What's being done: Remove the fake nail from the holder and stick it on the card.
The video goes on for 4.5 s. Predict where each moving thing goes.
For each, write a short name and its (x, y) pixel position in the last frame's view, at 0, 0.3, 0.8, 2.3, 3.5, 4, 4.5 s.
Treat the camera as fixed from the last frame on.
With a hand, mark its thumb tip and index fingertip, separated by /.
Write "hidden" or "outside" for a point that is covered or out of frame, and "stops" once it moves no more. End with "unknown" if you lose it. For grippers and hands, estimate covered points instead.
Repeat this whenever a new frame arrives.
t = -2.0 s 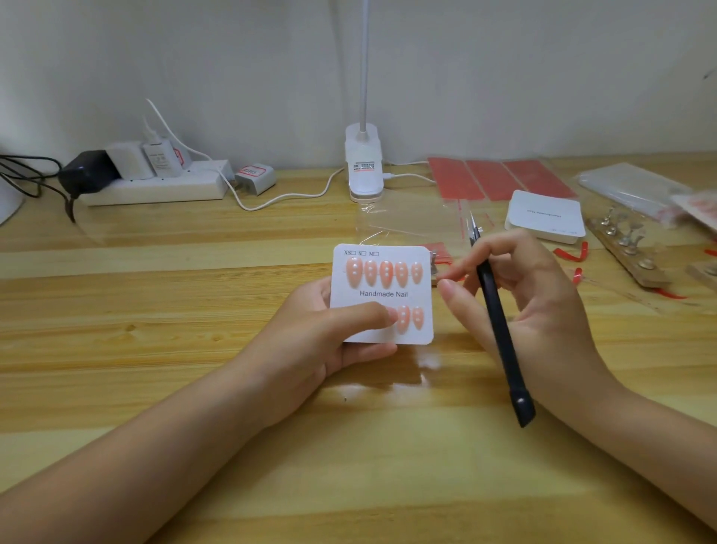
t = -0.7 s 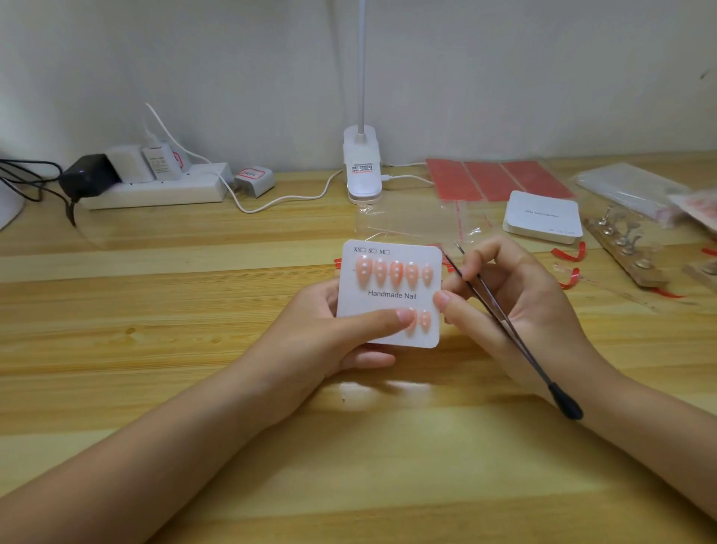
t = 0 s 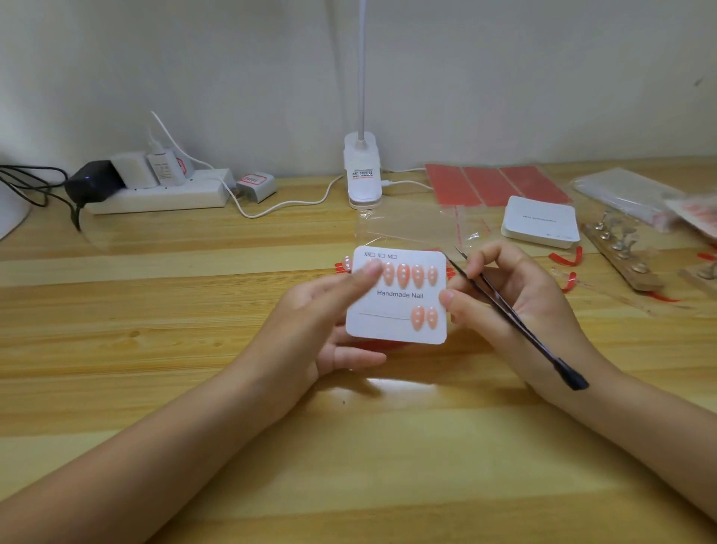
white nail display card: (397, 295) (394, 309) (390, 334) stops
black tweezers: (519, 324) (512, 329) (481, 349) (539, 305) (476, 300) (484, 279) (492, 273)
left hand: (385, 276)/(403, 287) (364, 267)/(358, 246) (405, 376)/(411, 280) (399, 280)/(399, 230) (392, 276)/(393, 237) stops
right hand: (435, 295)/(464, 280) (430, 305)/(456, 290) (421, 323)/(438, 311) (466, 257)/(449, 266) (408, 274)/(414, 275) (412, 267)/(424, 274) (414, 249)/(428, 260)

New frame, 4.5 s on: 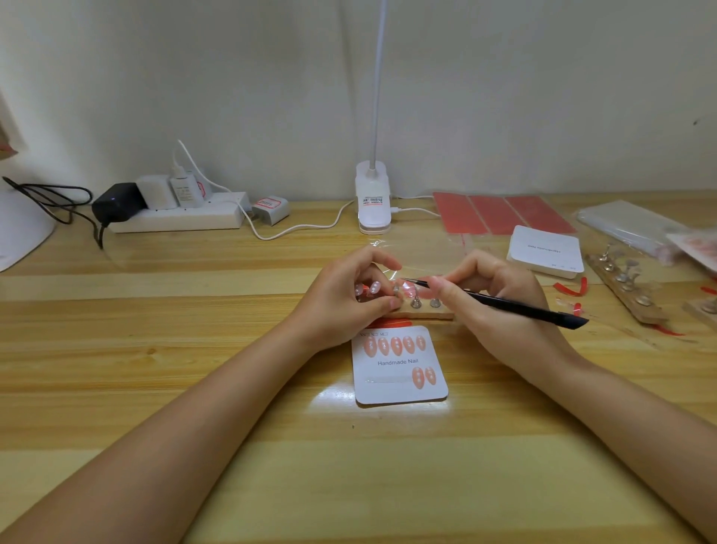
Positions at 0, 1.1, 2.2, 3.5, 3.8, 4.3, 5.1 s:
black tweezers: (499, 303) (507, 301) (535, 384) (523, 432) (556, 412) (498, 392) (523, 341)
pink fake nail: (404, 283) (419, 262) (413, 326) (405, 375) (406, 378) (416, 378) (413, 382)
left hand: (401, 302)/(401, 269) (396, 299)/(398, 253) (392, 379)/(397, 352) (388, 378)/(396, 351) (390, 380)/(398, 352) (398, 387)/(404, 354) (393, 385)/(406, 353)
right hand: (424, 278)/(436, 288) (442, 264)/(460, 271) (443, 335)/(460, 344) (430, 375)/(452, 388) (465, 334)/(453, 340) (414, 376)/(432, 362) (458, 338)/(465, 340)

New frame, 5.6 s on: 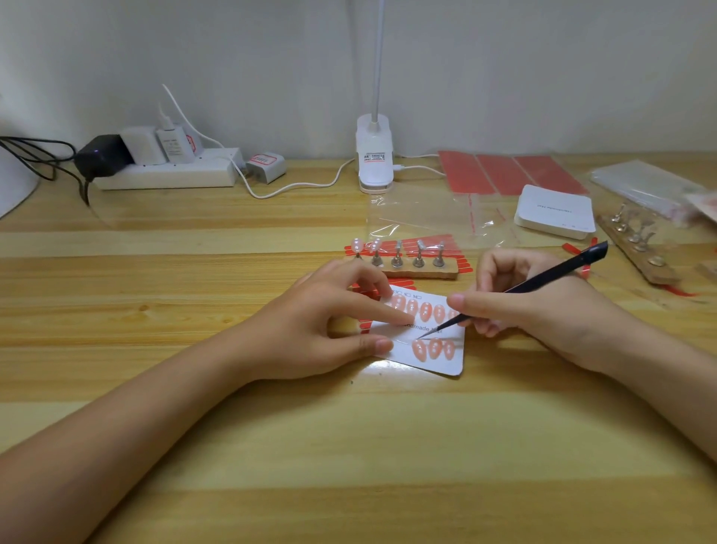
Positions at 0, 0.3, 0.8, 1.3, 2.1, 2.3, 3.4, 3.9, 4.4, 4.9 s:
white nail display card: (419, 330) (423, 333) (423, 332) (428, 337) (424, 338) (424, 338) (414, 328) (415, 327) (424, 336) (432, 341)
black tweezers: (515, 292) (514, 293) (512, 296) (519, 288) (518, 296) (520, 300) (542, 318) (543, 335) (519, 317) (534, 318)
pink fake nail: (419, 350) (417, 354) (419, 361) (418, 335) (416, 348) (415, 348) (420, 341) (421, 341) (422, 350) (415, 356)
left hand: (395, 343)/(416, 315) (394, 334)/(422, 312) (393, 333)/(418, 313) (391, 329)/(419, 302) (389, 330)/(409, 310) (389, 330)/(409, 310) (401, 355)/(384, 346) (404, 356)/(385, 345) (394, 339)/(404, 319) (395, 322)/(396, 280)
right hand: (451, 307)/(479, 301) (452, 311)/(483, 309) (449, 317)/(481, 309) (464, 298)/(498, 294) (455, 307)/(490, 305) (455, 310)/(489, 306) (462, 323)/(475, 331) (443, 335)/(481, 347) (448, 290)/(471, 296) (451, 307)/(478, 299)

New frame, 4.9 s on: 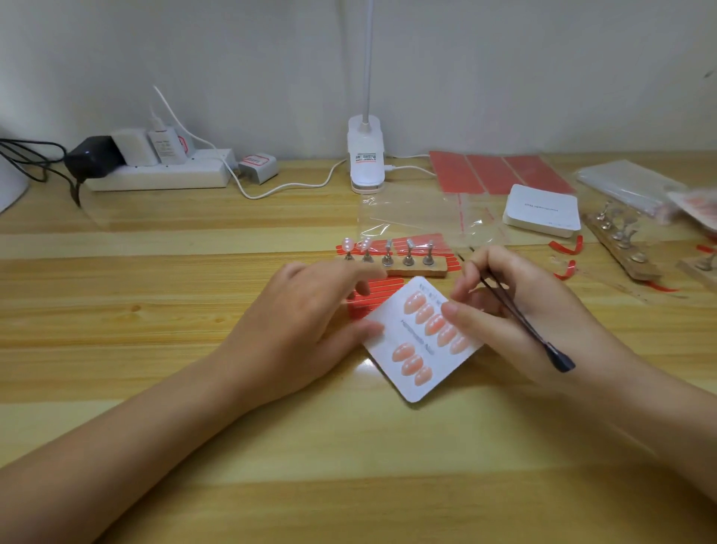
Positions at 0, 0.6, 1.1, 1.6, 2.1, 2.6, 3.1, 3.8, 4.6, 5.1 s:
white nail display card: (420, 338) (408, 280) (407, 288) (409, 291) (412, 309) (412, 308) (412, 307) (413, 305) (412, 294) (409, 292)
black tweezers: (518, 314) (537, 297) (522, 291) (518, 296) (526, 298) (506, 293) (507, 293) (509, 290) (554, 299) (474, 349)
pink fake nail: (403, 352) (387, 293) (390, 299) (390, 301) (395, 297) (390, 315) (389, 312) (391, 311) (391, 304) (390, 303)
left hand: (383, 319)/(385, 278) (373, 290)/(390, 284) (372, 292)/(391, 286) (375, 294)/(393, 293) (375, 300)/(393, 298) (378, 301)/(396, 296) (377, 299)/(395, 297) (380, 301)/(394, 296) (380, 299)/(391, 299) (379, 301)/(390, 299)
right hand: (439, 304)/(464, 296) (470, 237)/(467, 248) (464, 272)/(475, 278) (450, 275)/(463, 270) (448, 275)/(464, 269) (451, 278)/(453, 269) (449, 280)/(452, 272) (453, 274)/(459, 268) (524, 224)/(479, 245) (413, 300)/(416, 302)

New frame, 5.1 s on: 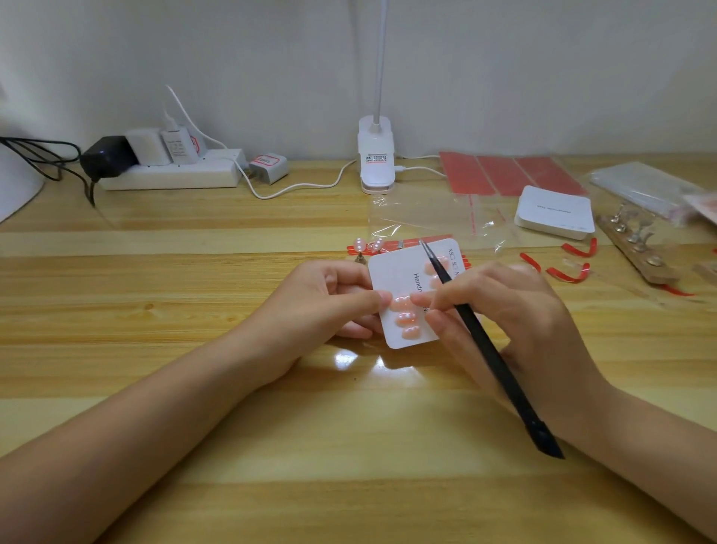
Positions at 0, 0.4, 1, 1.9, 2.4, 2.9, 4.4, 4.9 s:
white nail display card: (421, 293) (419, 297) (411, 273) (394, 320) stops
black tweezers: (490, 351) (462, 367) (532, 293) (571, 284) (574, 264) (484, 191) hidden hidden
pink fake nail: (402, 304) (401, 309) (396, 285) (396, 336) stops
left hand: (392, 302)/(403, 300) (392, 305)/(407, 305) (388, 285)/(401, 280) (365, 298)/(346, 325) (384, 264)/(371, 215) (384, 258)/(380, 225) (390, 257)/(387, 246) (390, 259)/(386, 248)
right hand: (428, 301)/(430, 304) (413, 323)/(413, 319) (455, 265)/(487, 247) (536, 215)/(484, 253) (532, 226)/(500, 238) (434, 184)/(455, 203) unknown

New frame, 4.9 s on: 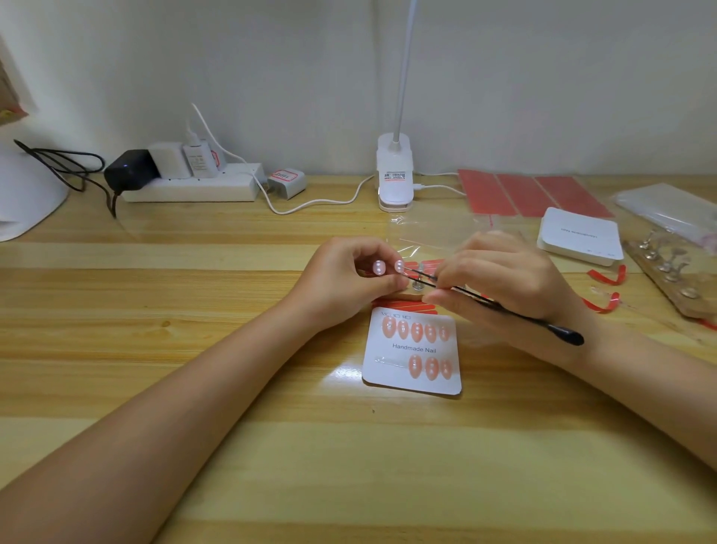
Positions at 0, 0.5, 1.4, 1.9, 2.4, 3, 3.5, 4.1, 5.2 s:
black tweezers: hidden (512, 237) (500, 263) (494, 277) (490, 274) (471, 274) (540, 217) (595, 285) (540, 388)
pink fake nail: (399, 266) (399, 266) (400, 259) (401, 255) (402, 255) (403, 256) (443, 218) (459, 263) (409, 344)
left hand: (410, 283)/(407, 272) (410, 283)/(407, 272) (408, 283)/(407, 269) (410, 284)/(407, 270) (409, 283)/(408, 269) (407, 280)/(404, 271) (404, 283)/(398, 274) (382, 266)/(403, 233) (407, 374)/(408, 343)

